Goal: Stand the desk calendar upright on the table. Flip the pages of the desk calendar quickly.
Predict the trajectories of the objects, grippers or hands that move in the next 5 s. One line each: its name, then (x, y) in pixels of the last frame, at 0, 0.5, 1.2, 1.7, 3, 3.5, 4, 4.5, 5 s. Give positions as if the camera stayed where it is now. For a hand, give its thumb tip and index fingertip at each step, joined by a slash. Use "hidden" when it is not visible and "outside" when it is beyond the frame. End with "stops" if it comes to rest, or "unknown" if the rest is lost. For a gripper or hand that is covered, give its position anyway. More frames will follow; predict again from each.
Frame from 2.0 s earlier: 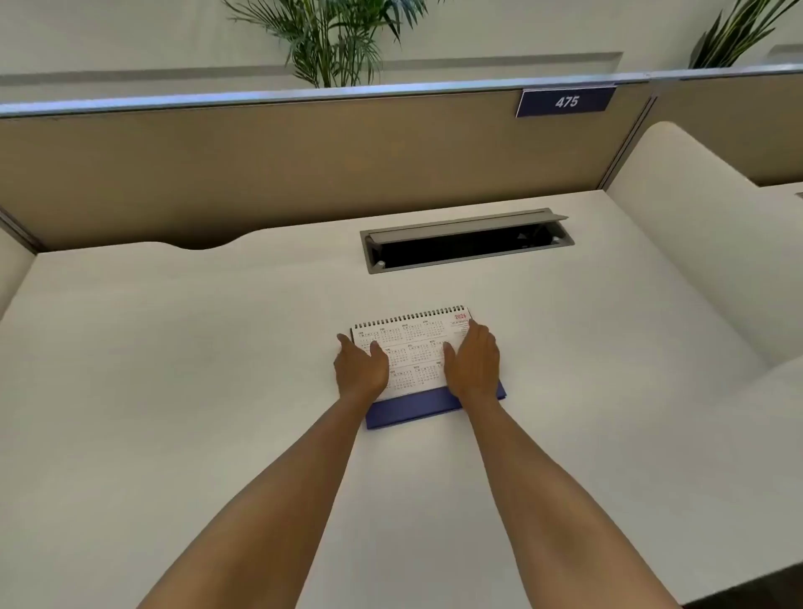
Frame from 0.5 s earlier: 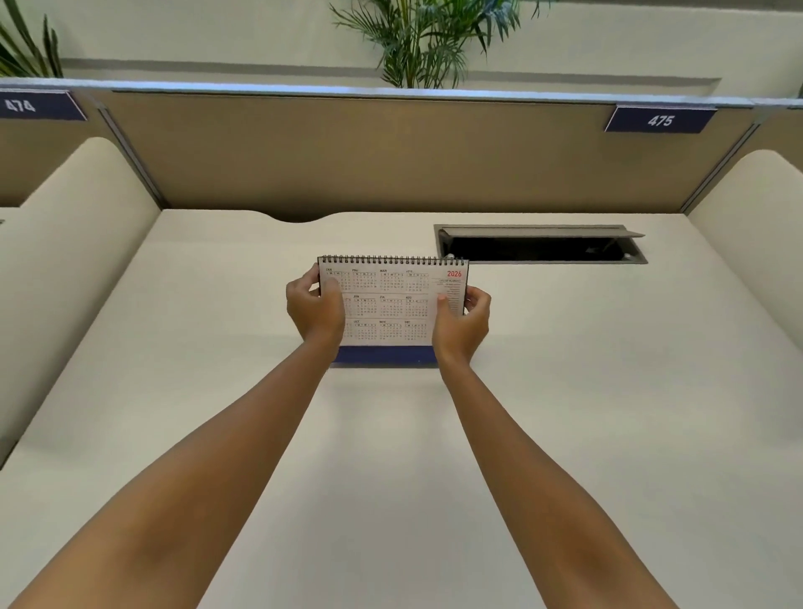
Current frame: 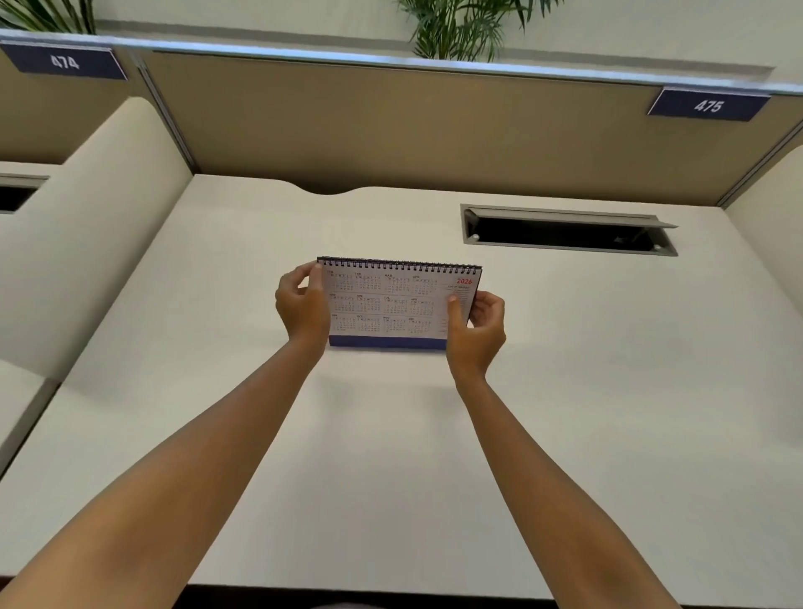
left hand: (315, 266)/(322, 268) (317, 272)/(336, 290) (317, 274)/(319, 282) (317, 271)/(327, 279) (321, 263)/(334, 274) stops
right hand: (455, 294)/(472, 296) (447, 310)/(483, 295) (390, 326)/(376, 328) (392, 331)/(378, 331) (387, 159)/(398, 139) (372, 338)/(359, 329) (382, 342)/(364, 335) (381, 336)/(368, 332) (391, 342)/(388, 341)

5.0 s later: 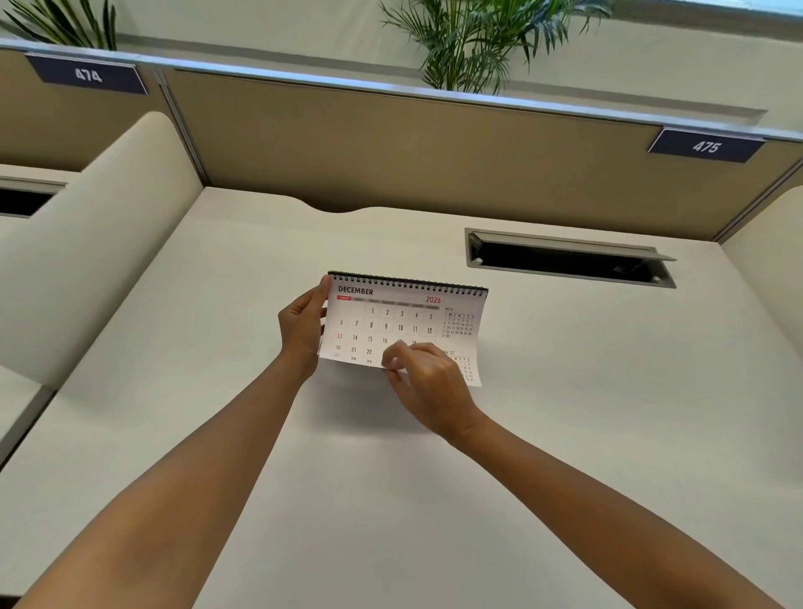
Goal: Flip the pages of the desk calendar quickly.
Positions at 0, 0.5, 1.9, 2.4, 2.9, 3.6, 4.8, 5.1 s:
left hand: (330, 277)/(343, 291) (327, 290)/(338, 296) (327, 290)/(335, 292) (324, 290)/(336, 295) (324, 290)/(338, 297) (313, 289)/(335, 292) (325, 285)/(336, 294) (326, 290)/(336, 297)
right hand: (395, 363)/(393, 362) (398, 271)/(404, 256) (377, 363)/(361, 351) (373, 357)/(352, 363) (390, 341)/(379, 337) (391, 197)/(387, 198) (366, 366)/(363, 346) (379, 361)/(364, 352)

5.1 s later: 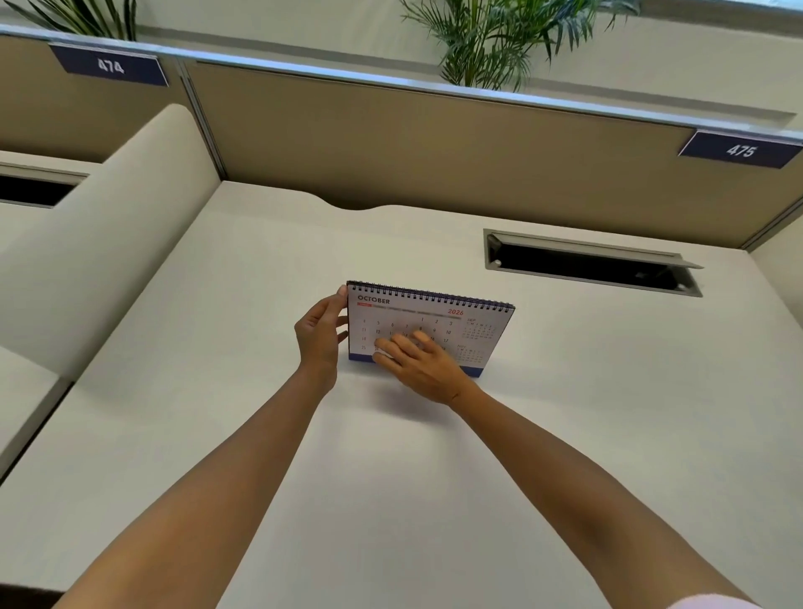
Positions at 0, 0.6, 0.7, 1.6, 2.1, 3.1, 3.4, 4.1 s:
right hand: (396, 363)/(381, 355) (404, 371)/(402, 375) (405, 371)/(403, 378) (404, 234)/(412, 228) (412, 190)/(405, 187) (393, 352)/(381, 346) (395, 363)/(390, 359) (396, 356)/(415, 344)

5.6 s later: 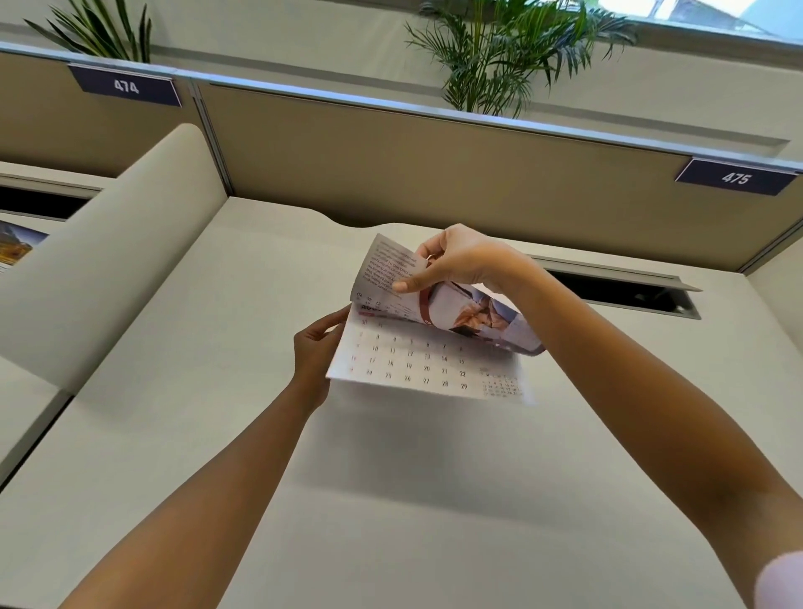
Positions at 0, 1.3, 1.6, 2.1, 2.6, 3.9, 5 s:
left hand: (351, 322)/(356, 313) (340, 311)/(357, 311) (338, 311)/(355, 312) (330, 310)/(357, 311) stops
right hand: (394, 290)/(412, 279) (402, 373)/(383, 359) (397, 378)/(386, 371) (395, 389)/(400, 384) (406, 275)/(418, 255) (396, 374)/(375, 364) (403, 308)/(410, 291)

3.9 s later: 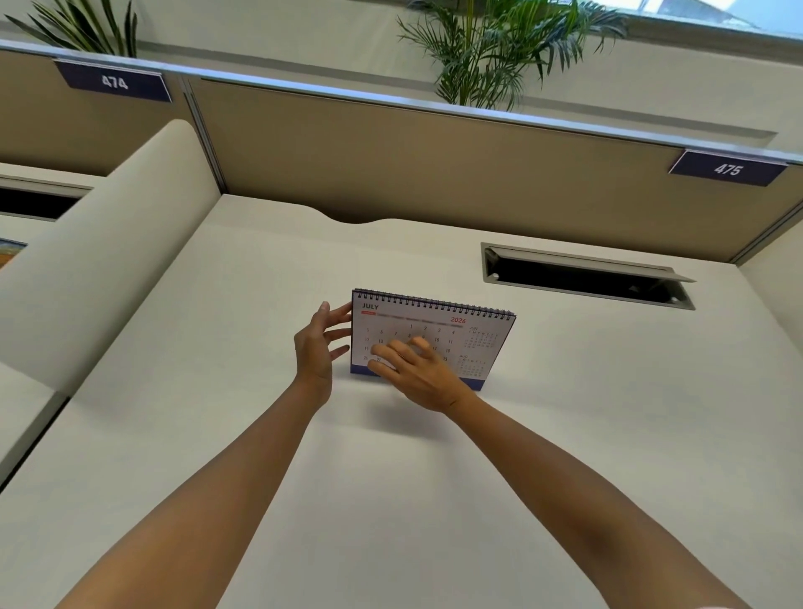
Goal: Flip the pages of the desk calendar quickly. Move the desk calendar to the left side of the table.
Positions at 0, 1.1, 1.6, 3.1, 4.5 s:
spiral-bound desk calendar: (425, 340) (424, 341) (425, 342) (423, 339) (286, 278)
left hand: (327, 305)/(356, 307) (324, 307)/(354, 310) (327, 306)/(355, 306) (344, 317)/(350, 315) (177, 253)/(213, 248)
right hand: (396, 369)/(375, 359) (404, 302)/(411, 285) (397, 205)/(394, 188) (471, 355)/(512, 331) (314, 319)/(347, 269)

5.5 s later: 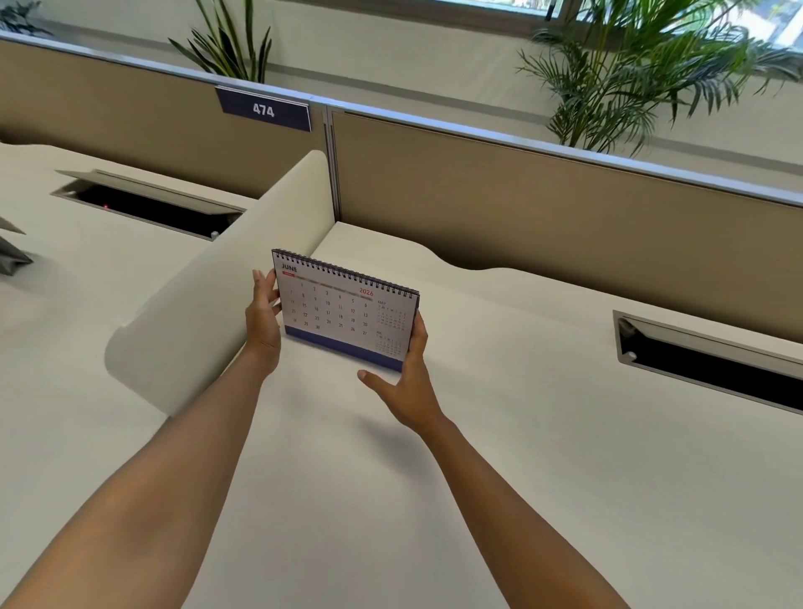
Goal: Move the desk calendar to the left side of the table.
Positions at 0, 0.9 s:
left hand: (255, 271)/(281, 267) (317, 336)/(282, 311)
right hand: (355, 375)/(408, 312) (406, 368)/(439, 338)

